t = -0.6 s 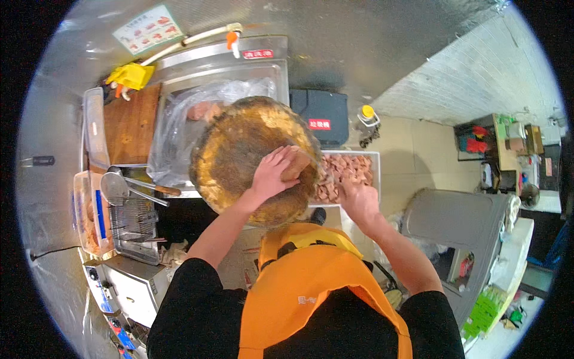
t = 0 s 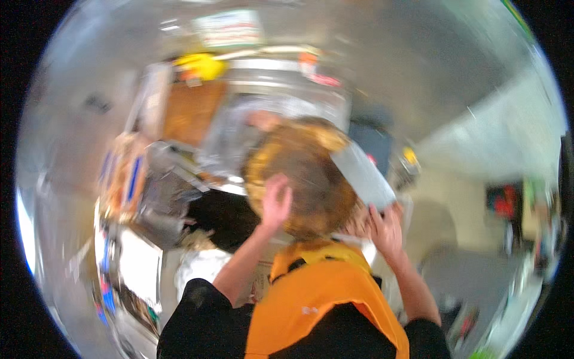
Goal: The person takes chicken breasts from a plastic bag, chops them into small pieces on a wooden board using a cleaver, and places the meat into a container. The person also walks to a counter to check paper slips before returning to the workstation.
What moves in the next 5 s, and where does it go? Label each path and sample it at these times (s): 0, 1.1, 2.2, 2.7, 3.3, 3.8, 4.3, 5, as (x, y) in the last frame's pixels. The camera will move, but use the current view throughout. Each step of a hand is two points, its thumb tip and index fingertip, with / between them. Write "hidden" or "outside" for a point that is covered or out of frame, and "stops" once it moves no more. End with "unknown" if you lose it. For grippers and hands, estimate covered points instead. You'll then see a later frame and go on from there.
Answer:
cleaver with wooden handle: (363, 176) (309, 183) stops
steel fryer lid: (140, 267) (140, 267) (119, 328) (133, 334) (129, 339) stops
wire fry basket with black handle: (167, 190) (167, 190) (167, 190) (167, 190) (167, 190) (164, 179) (133, 251) (137, 258)
left hand: (291, 193)/(288, 182) (265, 336)/(268, 335) (280, 345)/(283, 344) (266, 354)/(266, 353) (259, 353)/(262, 353) (268, 347)/(271, 347) (264, 330)/(265, 329) (248, 309)/(248, 308)
right hand: (376, 221)/(375, 208) (154, 268)/(156, 265) (114, 315)/(113, 313) (137, 334)/(137, 333) (161, 194)/(159, 180) (194, 190)/(201, 181) (166, 275)/(171, 269) (207, 269)/(208, 255)

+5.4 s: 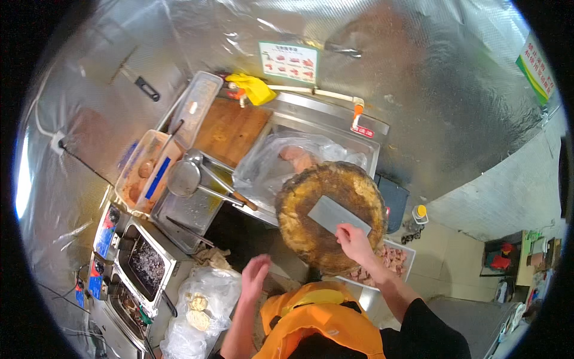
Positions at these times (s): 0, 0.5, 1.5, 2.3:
left hand: (267, 267)/(267, 259) (300, 184)/(301, 181) (263, 138)/(266, 124) (348, 140)/(352, 141)
right hand: (338, 231)/(337, 228) (393, 276)/(391, 275) (363, 226)/(362, 223) (366, 124)/(362, 112)

